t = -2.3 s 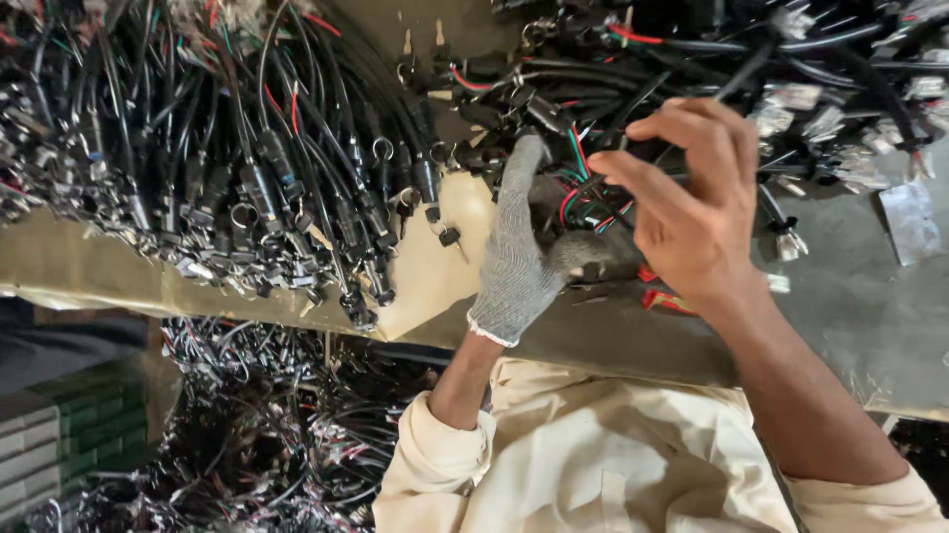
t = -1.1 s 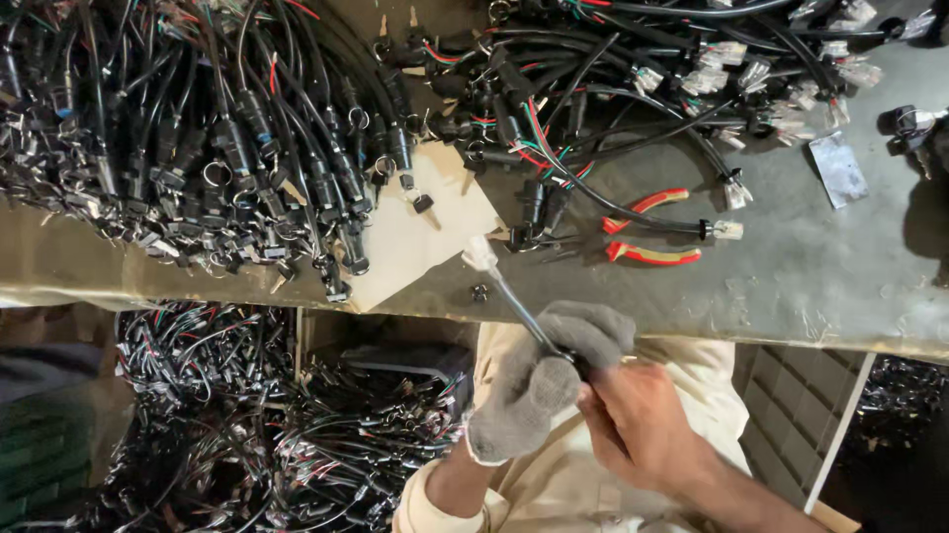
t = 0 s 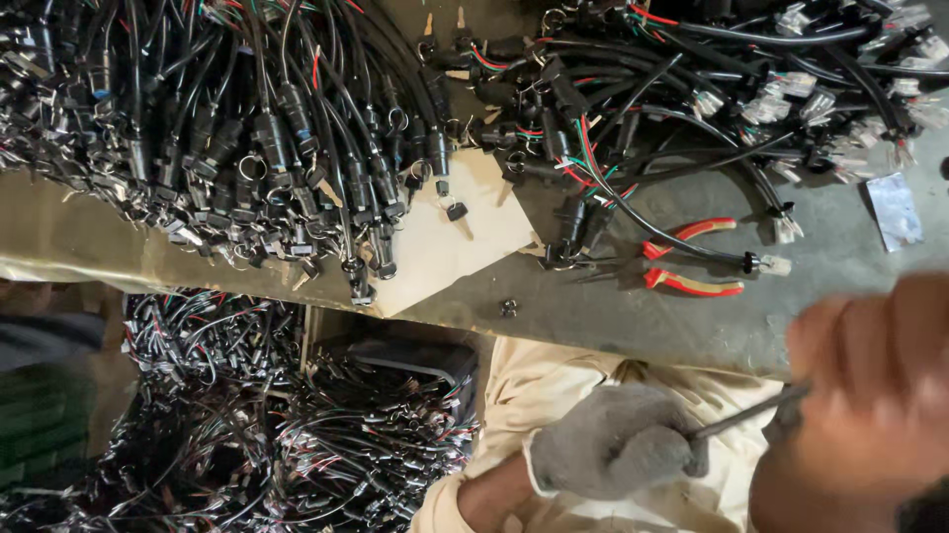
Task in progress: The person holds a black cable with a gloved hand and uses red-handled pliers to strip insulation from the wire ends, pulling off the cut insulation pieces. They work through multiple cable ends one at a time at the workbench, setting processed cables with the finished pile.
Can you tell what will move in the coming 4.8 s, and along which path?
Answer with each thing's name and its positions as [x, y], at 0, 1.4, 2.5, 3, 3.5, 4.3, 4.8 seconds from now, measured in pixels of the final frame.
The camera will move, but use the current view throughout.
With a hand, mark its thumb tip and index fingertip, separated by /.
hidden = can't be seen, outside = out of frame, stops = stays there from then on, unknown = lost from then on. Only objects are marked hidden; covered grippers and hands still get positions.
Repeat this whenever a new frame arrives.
red-handled pliers: [660, 264] [660, 264] [660, 264] [653, 266] [756, 288] [659, 300] [669, 324]
black cable with key switch: [719, 426] [580, 277] [584, 280] [591, 232] [699, 255] [695, 245] [690, 237]
left hand: [679, 443]/[671, 457] [617, 336]/[618, 283] [636, 366]/[636, 364] [593, 322]/[598, 283] [621, 338]/[643, 317] [634, 350]/[617, 264] [613, 340]/[613, 276]
right hand: outside/[887, 340] [652, 342]/[636, 305] [627, 388]/[610, 340] [632, 317]/[654, 242] [696, 314]/[695, 283] [650, 331]/[646, 290] [655, 344]/[680, 319]

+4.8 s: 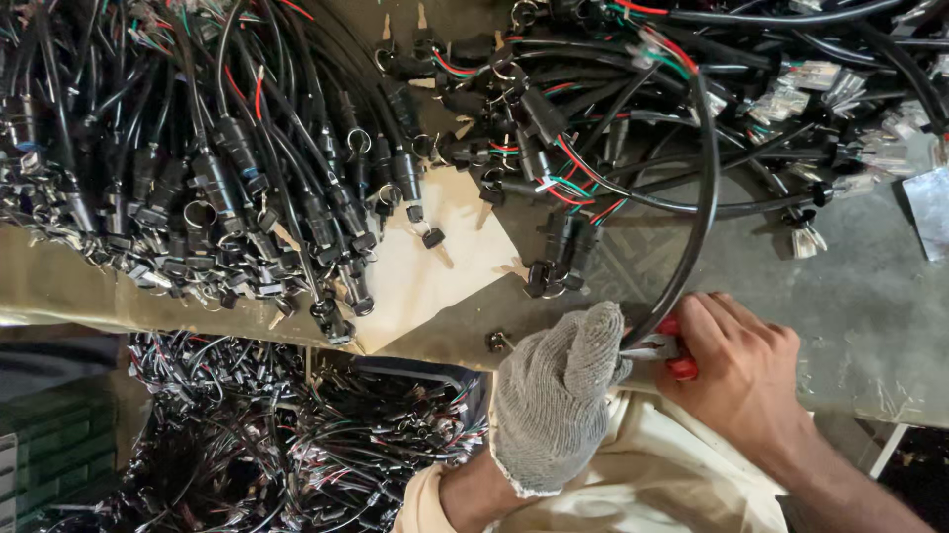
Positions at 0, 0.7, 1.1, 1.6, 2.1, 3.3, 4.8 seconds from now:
red-handled pliers: [672, 348] [663, 346] [647, 313] [657, 289] stops
black cable with key switch: [691, 255] [729, 359] [681, 238] hidden hidden hidden hidden
black cable with key switch: [638, 198] [638, 198] [638, 198] [634, 163] [664, 295] [710, 425] [545, 336]
left hand: [610, 366]/[603, 307] [595, 429]/[649, 346] [591, 332]/[561, 255] [467, 253]/[410, 182] [671, 394]/[657, 384] [720, 491]/[716, 436] [627, 364]/[599, 333]
right hand: [660, 358]/[686, 334] [610, 352]/[649, 329] [615, 328]/[653, 293] [663, 179]/[640, 155] [740, 313]/[738, 283] [697, 470]/[707, 427] [646, 359]/[639, 311]

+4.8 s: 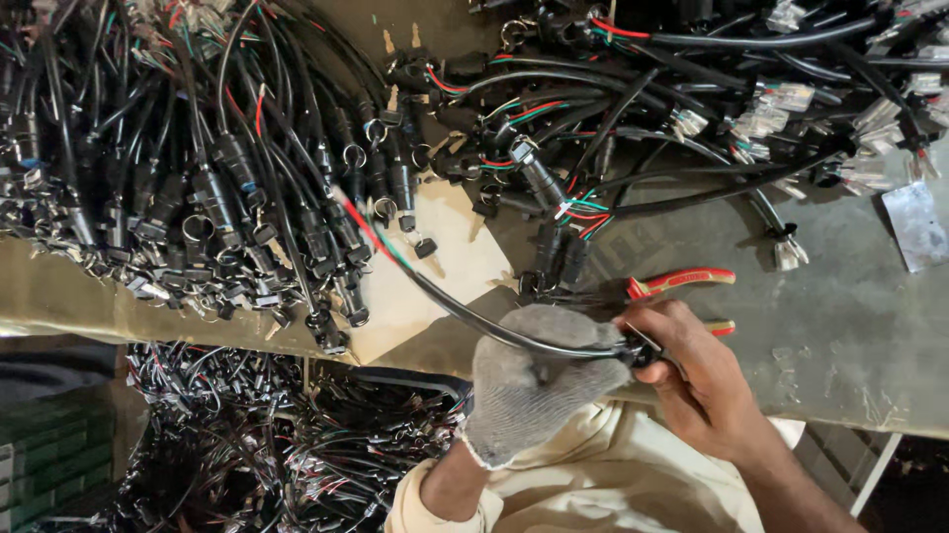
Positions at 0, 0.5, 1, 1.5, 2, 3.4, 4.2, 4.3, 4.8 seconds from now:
red-handled pliers: [647, 296] [647, 296] [647, 296] [647, 296] [647, 296] [605, 420] [678, 348] [679, 348] [673, 356]
black cable with key switch: [537, 345] [535, 321] [575, 257] [545, 308] [581, 276] [575, 269] [705, 343] [711, 345] [698, 335]
left hand: [618, 373]/[590, 342] [620, 365]/[598, 322] [622, 359]/[615, 322] [642, 398]/[651, 340] [634, 374]/[641, 360] [577, 366]/[567, 317] [637, 415]/[632, 317] [639, 415]/[639, 312] [649, 439]/[647, 326]
right hand: [638, 367]/[631, 320] [632, 365]/[632, 316] [650, 353]/[623, 325] [637, 378]/[607, 362] [624, 368]/[600, 344] [606, 414]/[575, 428] [672, 350]/[680, 323] [656, 348]/[679, 322] [653, 362]/[679, 335]

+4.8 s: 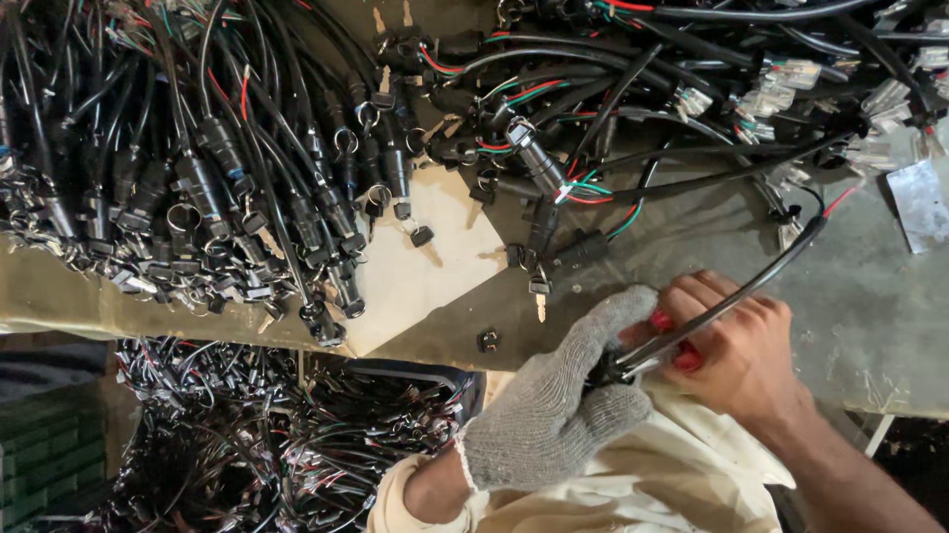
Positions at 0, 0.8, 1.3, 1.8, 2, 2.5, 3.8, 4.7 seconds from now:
red-handled pliers: [673, 341] [670, 350] [673, 359] [654, 342] [669, 357] [657, 301] [684, 279] [684, 279]
black cable with key switch: [704, 318] [697, 272] [710, 267] [740, 361] [732, 358] [502, 197] hidden hidden
black cable with key switch: [685, 185] [685, 185] [685, 185] [685, 185] [685, 185] [685, 185] [723, 277] [731, 317]
left hand: [653, 425]/[650, 310] [641, 383]/[611, 314] [618, 366]/[612, 309] [642, 447]/[665, 343] [631, 436]/[662, 342] [484, 311]/[442, 258] [608, 352]/[602, 274] [632, 362]/[633, 327]
right hand: [652, 347]/[679, 319] [638, 341]/[662, 323] [665, 365]/[670, 326] [608, 356]/[646, 336] [605, 363]/[650, 338] [613, 324]/[669, 269] [678, 320]/[611, 280] [740, 350]/[676, 305]

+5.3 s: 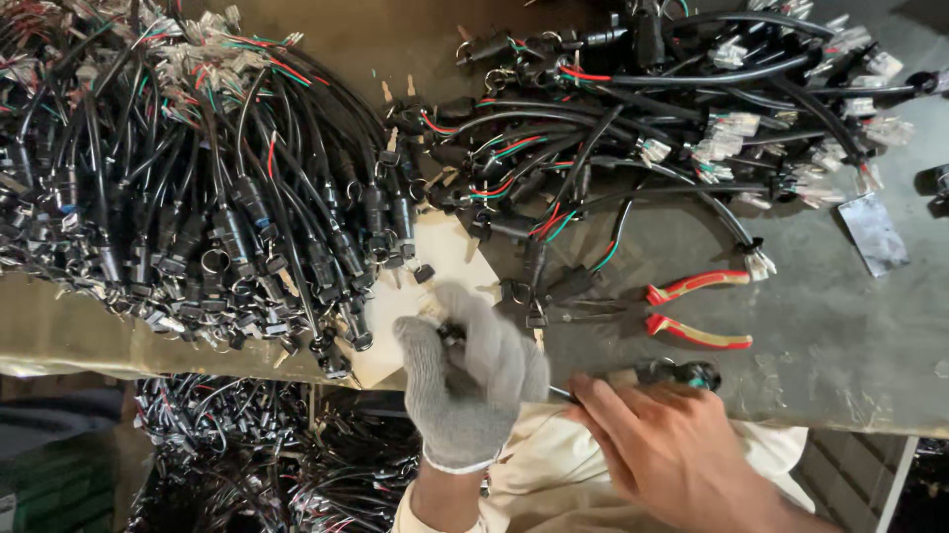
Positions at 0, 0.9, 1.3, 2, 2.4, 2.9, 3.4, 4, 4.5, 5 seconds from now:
red-handled pliers: [661, 309] [661, 309] [661, 309] [661, 309] [661, 309] [661, 309] [661, 309] [661, 309] [656, 312] [749, 320]
black cable with key switch: [571, 397] [722, 447] [535, 335] [510, 404] [506, 407] [507, 375] [528, 353] [539, 305] [508, 240] [582, 267]
left hand: [433, 330]/[509, 328] [698, 475]/[692, 460] [593, 380]/[592, 341] [604, 408]/[588, 386] [611, 386]/[591, 372] [592, 376]/[582, 351] [624, 400]/[631, 337] [611, 394]/[616, 375] [538, 327]/[554, 304] [604, 377]/[590, 334]
right hand: [592, 427]/[594, 402] [799, 445]/[792, 394] [613, 397]/[610, 372] [636, 383]/[625, 345] [624, 385]/[616, 340] [622, 384]/[612, 335] [627, 384]/[605, 366] [625, 401]/[600, 355] [634, 359]/[672, 282] [736, 349]/[716, 324]

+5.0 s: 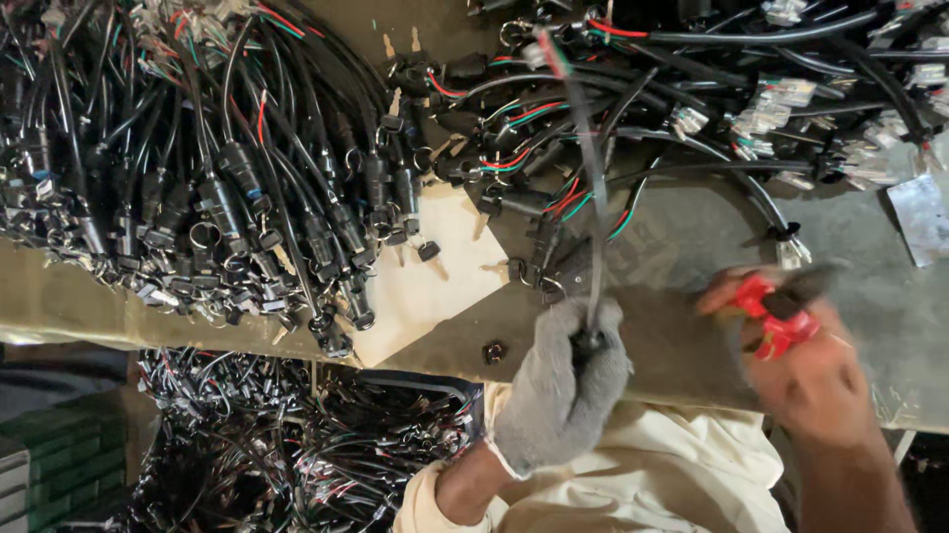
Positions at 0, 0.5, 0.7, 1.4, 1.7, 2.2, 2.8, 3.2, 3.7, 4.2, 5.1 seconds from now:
red-handled pliers: [778, 308] [678, 340] [687, 348] [674, 363] [675, 355] [662, 355] [670, 300] [672, 267] stops
black cable with key switch: [598, 244] [712, 280] [725, 304] [725, 260] [727, 260] [762, 370] [646, 231] hidden hidden hidden hidden
black cable with key switch: [709, 38] [709, 38] [709, 38] [709, 38] [709, 38] [709, 38] [709, 38] [673, 41] [721, 231] [729, 273] [564, 307]
left hand: [618, 362]/[605, 316] [649, 413]/[638, 327] [648, 419]/[632, 317] [626, 389]/[613, 318] [612, 360]/[606, 305] [638, 447]/[661, 347] [562, 343]/[515, 269] [429, 256]/[315, 193] [637, 360]/[626, 295] [569, 317]/[579, 286] [607, 354]/[624, 301]
right hand: [759, 335]/[738, 308] [659, 353]/[665, 314] [662, 357]/[679, 321] [652, 363]/[665, 335] [665, 368]/[688, 343] [619, 362]/[644, 333] [657, 314]/[673, 273] [671, 83]/[677, 31] [699, 285]/[660, 271] [648, 349]/[622, 316] [675, 350]/[683, 307]

